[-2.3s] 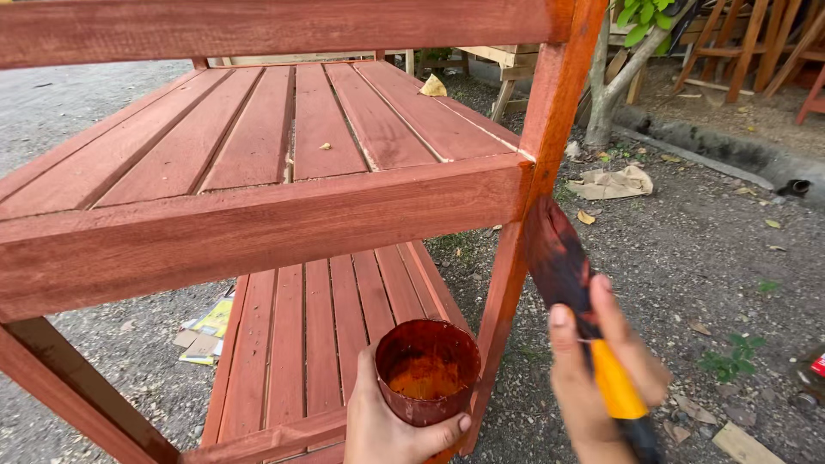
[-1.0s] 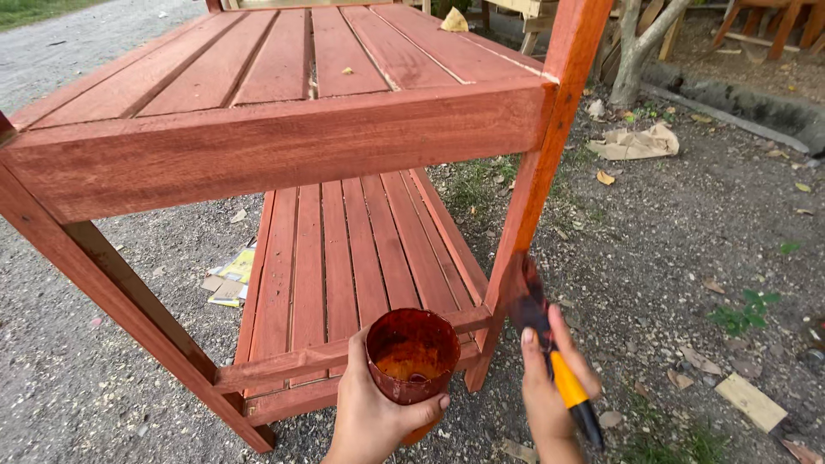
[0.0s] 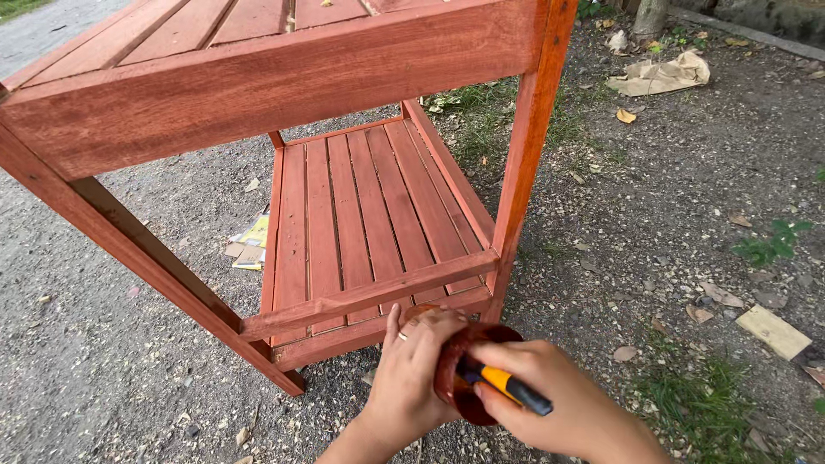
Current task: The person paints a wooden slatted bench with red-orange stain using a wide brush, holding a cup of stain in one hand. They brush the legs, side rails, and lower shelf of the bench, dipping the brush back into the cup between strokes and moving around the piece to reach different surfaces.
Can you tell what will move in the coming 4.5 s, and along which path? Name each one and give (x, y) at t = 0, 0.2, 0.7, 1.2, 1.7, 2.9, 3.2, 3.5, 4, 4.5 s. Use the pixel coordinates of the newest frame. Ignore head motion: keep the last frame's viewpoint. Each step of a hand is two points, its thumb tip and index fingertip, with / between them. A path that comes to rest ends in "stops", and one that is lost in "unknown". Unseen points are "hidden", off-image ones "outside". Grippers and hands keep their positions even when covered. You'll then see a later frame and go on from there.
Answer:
red-stained plastic cup: (464, 367) (462, 362) (456, 354) (450, 354) (439, 339) (424, 337) (426, 340) (436, 336) (438, 338) (445, 337)
wide paintbrush with yellow and black handle: (487, 375) (485, 386) (584, 376) (566, 305) (581, 263) (566, 337) (571, 343) (565, 320) (551, 339) (553, 347)
left hand: (482, 402)/(458, 322) (472, 391)/(465, 329) (485, 395)/(435, 317) (483, 389)/(425, 318) (474, 366)/(408, 303) (456, 367)/(395, 311) (459, 371)/(394, 309) (468, 370)/(407, 310) (469, 370)/(404, 310) (478, 371)/(416, 309)
right hand: (476, 391)/(465, 354) (471, 405)/(475, 392) (580, 369)/(561, 336) (546, 296)/(576, 276) (565, 235)/(585, 223) (550, 329)/(569, 315) (549, 333)/(575, 307) (547, 309)/(564, 280) (537, 333)/(555, 308) (538, 334)/(557, 313)

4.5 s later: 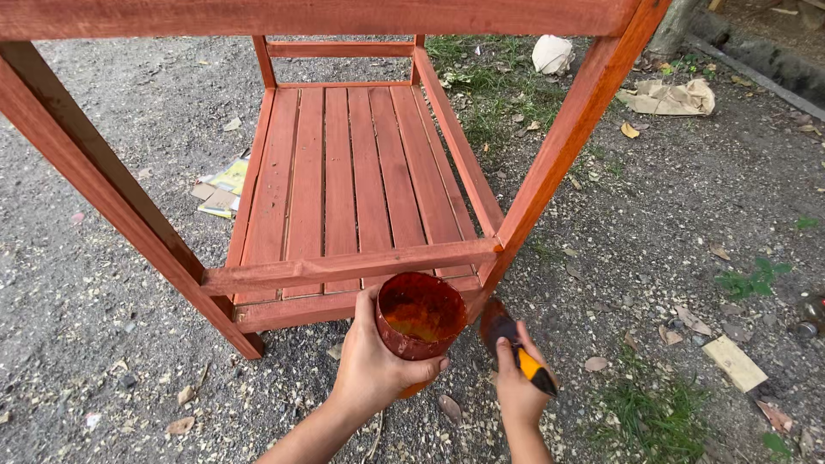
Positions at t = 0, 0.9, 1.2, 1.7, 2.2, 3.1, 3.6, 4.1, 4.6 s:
red-stained plastic cup: (419, 324) (404, 319) (403, 318) (408, 314) (400, 314) (395, 312) (366, 320) (317, 334) (202, 395)
wide paintbrush with yellow and black handle: (516, 348) (508, 354) (503, 350) (544, 321) (551, 313) (514, 342) (580, 302) (418, 338) (424, 321)
left hand: (447, 363)/(393, 290) (429, 358)/(372, 284) (428, 358)/(368, 284) (432, 355)/(374, 282) (431, 352)/(370, 279) (423, 352)/(364, 281) (395, 360)/(334, 291) (354, 372)/(291, 298) (250, 420)/(168, 350)
right hand: (504, 333)/(525, 316) (502, 339)/(508, 347) (498, 335)/(503, 346) (538, 298)/(543, 292) (544, 304)/(563, 284) (509, 326)/(514, 329) (580, 288)/(588, 271) (419, 319)/(428, 289) (423, 312)/(424, 289)

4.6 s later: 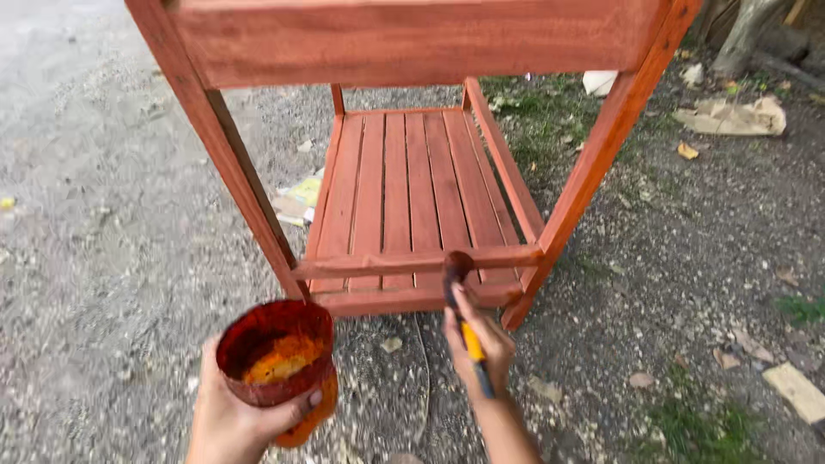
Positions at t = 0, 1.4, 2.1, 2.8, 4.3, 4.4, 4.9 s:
red-stained plastic cup: (278, 361) (312, 339) (309, 330) (298, 342) (308, 337) (299, 340) (299, 333)
wide paintbrush with yellow and black handle: (465, 322) (382, 299) (408, 266) (327, 378) (413, 282) (314, 296) (474, 264)
left hand: (315, 386)/(255, 322) (333, 367)/(279, 315) (327, 364)/(275, 303) (303, 344)/(277, 309) (331, 366)/(270, 311) (333, 364)/(270, 313) (322, 362)/(262, 310)
right hand: (465, 314)/(466, 292) (378, 298)/(378, 264) (400, 276)/(406, 249) (313, 381)/(294, 358) (408, 287)/(399, 255) (333, 297)/(318, 264) (455, 268)/(465, 242)

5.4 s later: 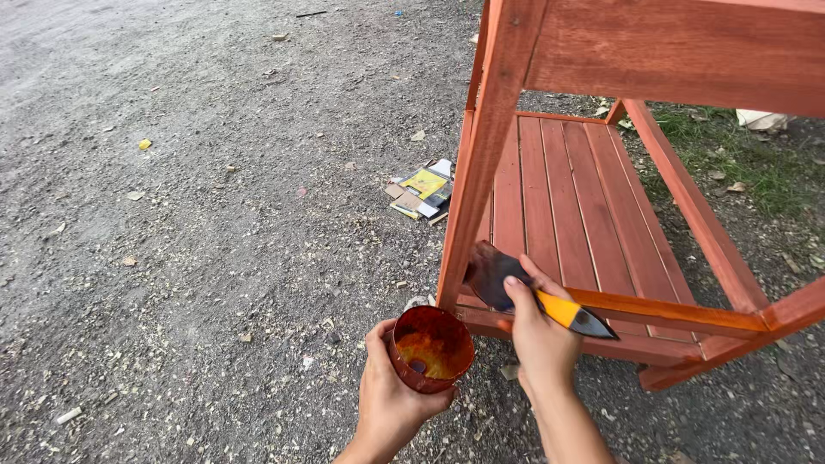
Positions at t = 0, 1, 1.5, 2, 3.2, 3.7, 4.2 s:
red-stained plastic cup: (431, 349) (405, 339) (388, 328) (424, 334) (492, 384) (516, 396) (519, 415)
wide paintbrush with yellow and black handle: (532, 294) (576, 369) (608, 354) (633, 358) (675, 412) (716, 444) outside
left hand: (454, 390)/(395, 316) (430, 376)/(367, 311) (419, 362)/(352, 303) (455, 372)/(387, 304) (520, 429)/(459, 335) (516, 448)/(488, 350) (514, 441)/(510, 372)
right hand: (509, 284)/(519, 262) (561, 368)/(531, 360) (599, 364)/(571, 353) (645, 372)/(605, 355) (681, 384)/(713, 369) (654, 419)/(658, 383) outside/(524, 443)

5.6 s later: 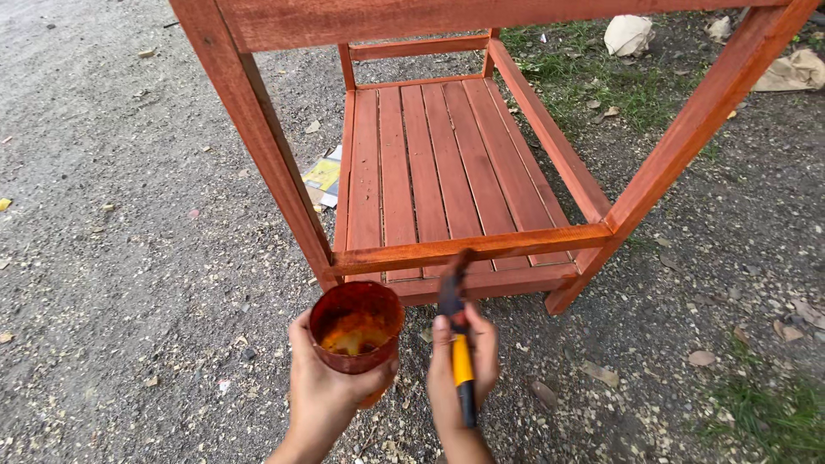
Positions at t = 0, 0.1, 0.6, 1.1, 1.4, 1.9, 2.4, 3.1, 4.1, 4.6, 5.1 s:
red-stained plastic cup: (356, 333) (350, 334) (342, 343) (359, 336) (334, 343) (289, 343) (296, 334) (262, 329) (306, 329) (343, 358) (331, 340)
wide paintbrush with yellow and black handle: (458, 330) (466, 339) (523, 326) (448, 351) (645, 309) (389, 328) (616, 304) (378, 328) (458, 316) (356, 377) (442, 347)
left hand: (398, 362)/(329, 307) (392, 362)/(322, 309) (380, 372)/(311, 313) (394, 364)/(328, 310) (374, 371)/(305, 318) (334, 364)/(260, 325) (337, 356)/(258, 316) (302, 347)/(219, 319) (334, 359)/(262, 306) (355, 369)/(314, 328) (355, 374)/(297, 321)
right hand: (448, 324)/(467, 312) (453, 331)/(472, 313) (514, 320)/(537, 307) (459, 335)/(476, 315) (628, 292)/(656, 288) (376, 326)/(394, 301) (583, 286)/(609, 277) (365, 322)/(377, 294) (424, 306)/(428, 286) (349, 389)/(339, 363) (422, 350)/(411, 317)

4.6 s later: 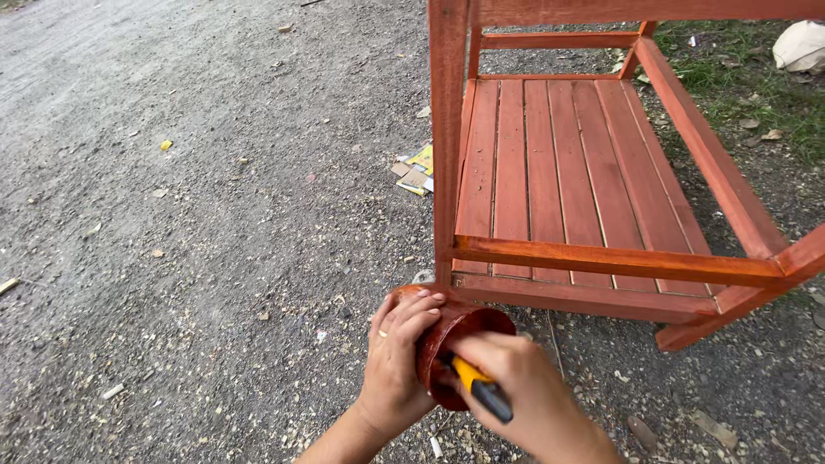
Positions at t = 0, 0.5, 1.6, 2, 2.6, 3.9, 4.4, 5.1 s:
red-stained plastic cup: (454, 351) (433, 328) (406, 316) (395, 313) (414, 314) (491, 349) (490, 353) (443, 335)
wide paintbrush with yellow and black handle: (465, 372) (553, 365) (568, 304) (553, 303) (655, 347) (707, 349) (693, 347) (637, 326)
left hand: (459, 363)/(434, 314) (451, 367)/(403, 302) (433, 349)/(375, 296) (426, 342)/(365, 294) (445, 349)/(384, 290) (517, 396)/(462, 307) (514, 399)/(458, 311) (471, 374)/(411, 305)
right hand: (456, 383)/(449, 354) (528, 362)/(524, 325) (553, 298)/(556, 287) (531, 289)/(536, 286) (645, 322)/(656, 335) (700, 353)/(692, 317) (700, 337)/(699, 307) (618, 325)/(631, 306)

